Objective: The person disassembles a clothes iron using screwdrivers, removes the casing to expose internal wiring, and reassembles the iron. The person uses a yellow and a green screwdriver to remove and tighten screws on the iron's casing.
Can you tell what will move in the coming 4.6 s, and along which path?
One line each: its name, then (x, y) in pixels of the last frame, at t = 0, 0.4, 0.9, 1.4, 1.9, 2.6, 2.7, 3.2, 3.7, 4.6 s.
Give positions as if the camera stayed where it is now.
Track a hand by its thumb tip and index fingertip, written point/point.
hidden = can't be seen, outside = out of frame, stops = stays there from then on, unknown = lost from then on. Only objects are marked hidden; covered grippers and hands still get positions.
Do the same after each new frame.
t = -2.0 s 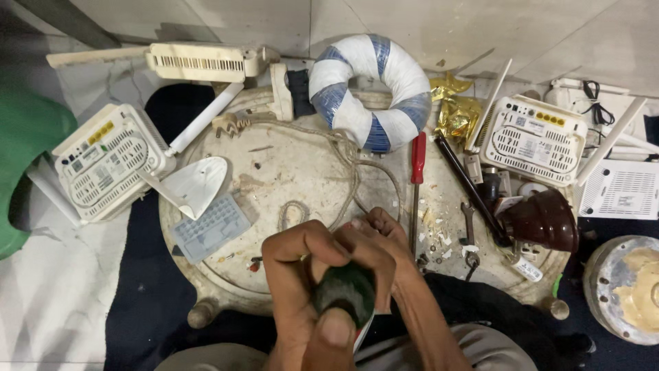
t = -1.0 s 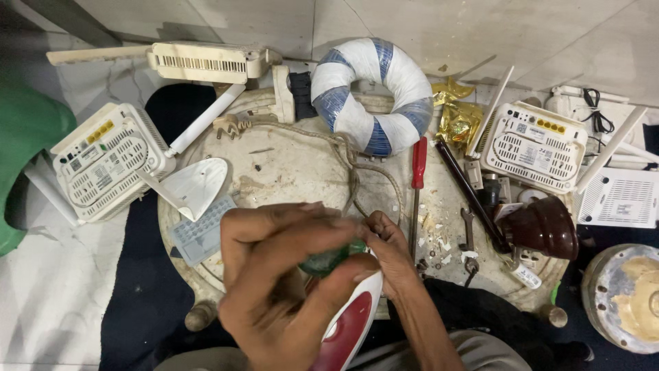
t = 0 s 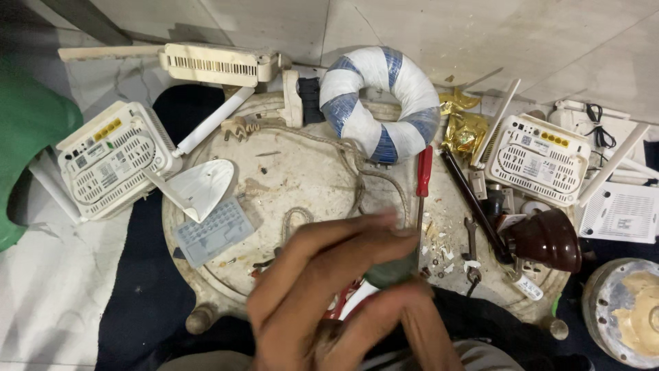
green-handled screwdriver: (389, 272) (341, 251) (371, 242) (305, 262) (345, 237) (329, 240) (324, 246) (334, 236) (319, 234) (318, 232)
red and white clothes iron: (350, 303) (361, 309) (353, 310) (345, 314) (349, 320) (352, 316) (354, 318) (351, 320) (340, 318) (342, 318)
left hand: (438, 298)/(424, 253) (371, 257)/(348, 222) (383, 259)/(374, 215) (296, 268)/(308, 251) (371, 265)/(329, 211) (315, 262)/(336, 222) (312, 264)/(341, 228) (349, 241)/(337, 199) (274, 228)/(313, 208) (307, 244)/(328, 217)

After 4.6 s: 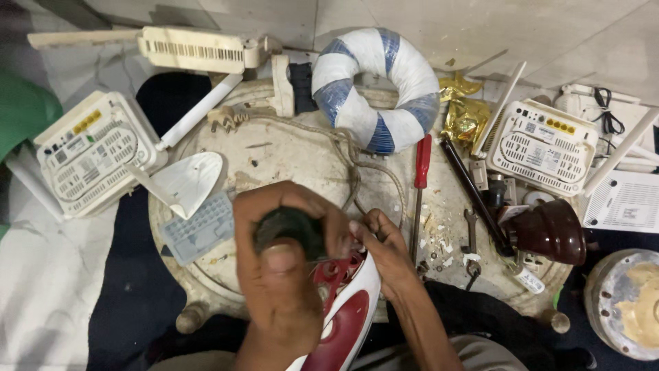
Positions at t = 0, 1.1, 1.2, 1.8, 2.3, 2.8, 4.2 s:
green-handled screwdriver: (299, 233) (370, 261) (369, 269) (382, 257) (342, 241) (366, 266) (355, 211)
red and white clothes iron: (336, 314) (369, 303) (373, 302) (380, 296) (365, 299) (366, 329) (358, 288)
left hand: (284, 248)/(311, 215) (371, 276)/(397, 246) (377, 290)/(385, 239) (379, 277)/(396, 240) (380, 250)/(364, 210) (398, 275)/(386, 238) (344, 226)/(370, 173)
right hand: (353, 228)/(371, 230) (360, 217)/(353, 206) (349, 235)/(358, 200) (346, 228)/(351, 221) (359, 230)/(356, 201) (367, 204)/(350, 207) (360, 214)/(358, 211)

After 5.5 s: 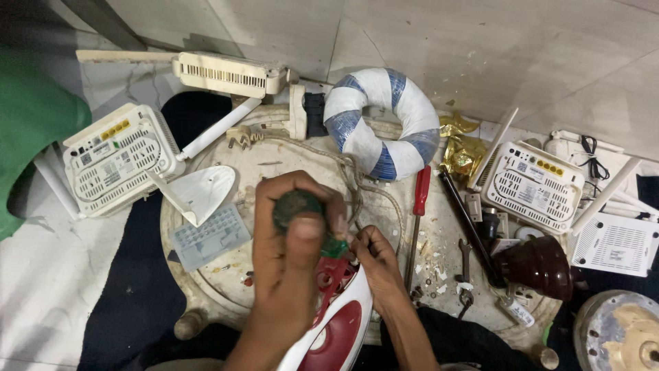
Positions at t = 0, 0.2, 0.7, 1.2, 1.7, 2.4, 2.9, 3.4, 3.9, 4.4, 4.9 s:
green-handled screwdriver: (325, 237) (314, 217) (359, 246) (329, 243) (321, 216) (351, 222) (382, 262) (426, 246) (423, 254) (426, 252) (427, 244)
red and white clothes iron: (332, 319) (337, 320) (347, 346) (328, 316) (329, 317) (334, 318) (334, 318) (353, 322) (345, 305) (348, 300) (348, 292)
left hand: (312, 214)/(321, 194) (332, 226)/(337, 201) (382, 260)/(379, 242) (318, 225)/(330, 207) (255, 181)/(286, 178) (298, 172)/(322, 178) (362, 218)/(363, 221) (408, 285)/(407, 252) (376, 268)/(354, 240) (373, 265)/(345, 246) (376, 265)/(352, 237)
right hand: (350, 238)/(361, 249) (352, 236)/(359, 245) (352, 239)/(349, 238) (362, 235)/(358, 247) (385, 225)/(352, 230) (388, 262)/(393, 249) (394, 290)/(398, 286) (427, 270)/(410, 270) (418, 271)/(414, 277) (407, 269)/(424, 265) (373, 264)/(370, 236)

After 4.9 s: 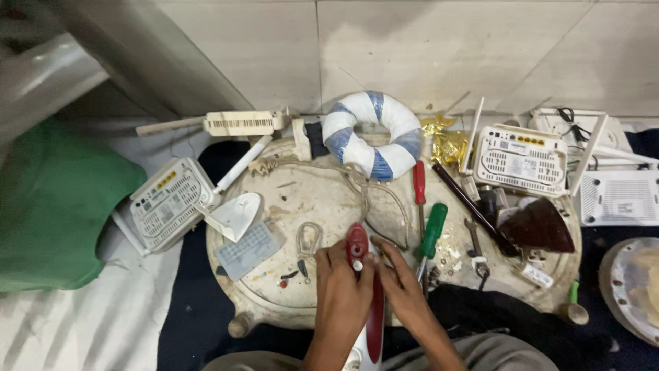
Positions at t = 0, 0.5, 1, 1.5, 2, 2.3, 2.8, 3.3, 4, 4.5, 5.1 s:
red and white clothes iron: (367, 297) (366, 266) (364, 263) (364, 264) (361, 264) (363, 270) (357, 272) (359, 272) (357, 267) stops
right hand: (377, 262)/(373, 240) (390, 250)/(387, 223) (383, 251)/(384, 225) (384, 251)/(385, 227) (382, 252)/(382, 231) (381, 245)/(379, 227) (378, 249)/(374, 223) (389, 238)/(375, 221) (375, 250)/(374, 217) (377, 252)/(376, 218) (370, 253)/(376, 216)

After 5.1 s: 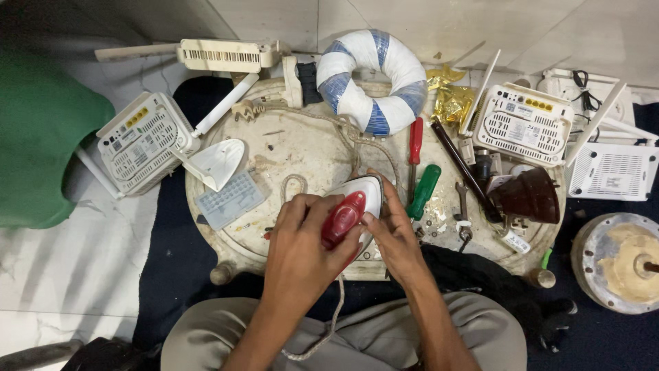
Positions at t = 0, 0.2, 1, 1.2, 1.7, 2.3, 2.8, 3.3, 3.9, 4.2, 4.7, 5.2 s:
left hand: (356, 233)/(340, 197) (355, 231)/(341, 195) (360, 230)/(349, 200) (362, 231)/(349, 204) (366, 236)/(355, 209) (367, 232)/(351, 207) (366, 235)/(347, 209) stops

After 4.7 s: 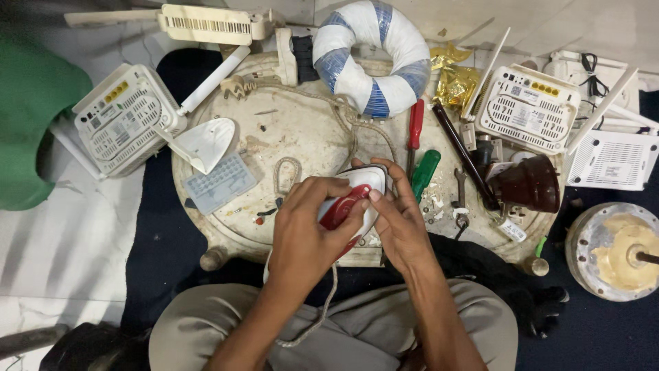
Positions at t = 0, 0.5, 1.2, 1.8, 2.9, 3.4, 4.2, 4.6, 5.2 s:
red and white clothes iron: (338, 214) (345, 213) (311, 233) (312, 226) (335, 213) (333, 216) (338, 219) (335, 219) (332, 223)
left hand: (364, 208)/(345, 194) (367, 214)/(347, 194) (373, 207)/(359, 196) (376, 192)/(360, 177) (327, 215)/(332, 212) (323, 213)/(334, 210) (335, 235)/(333, 221) (332, 227)/(331, 217) (317, 207)/(324, 208)
right hand: (372, 194)/(374, 160) (368, 194)/(372, 162) (370, 192)/(373, 163) (383, 180)/(385, 160) (381, 184)/(389, 162) (371, 191)/(377, 164) (357, 229)/(378, 166) (353, 224)/(376, 163) (348, 223)/(373, 162)

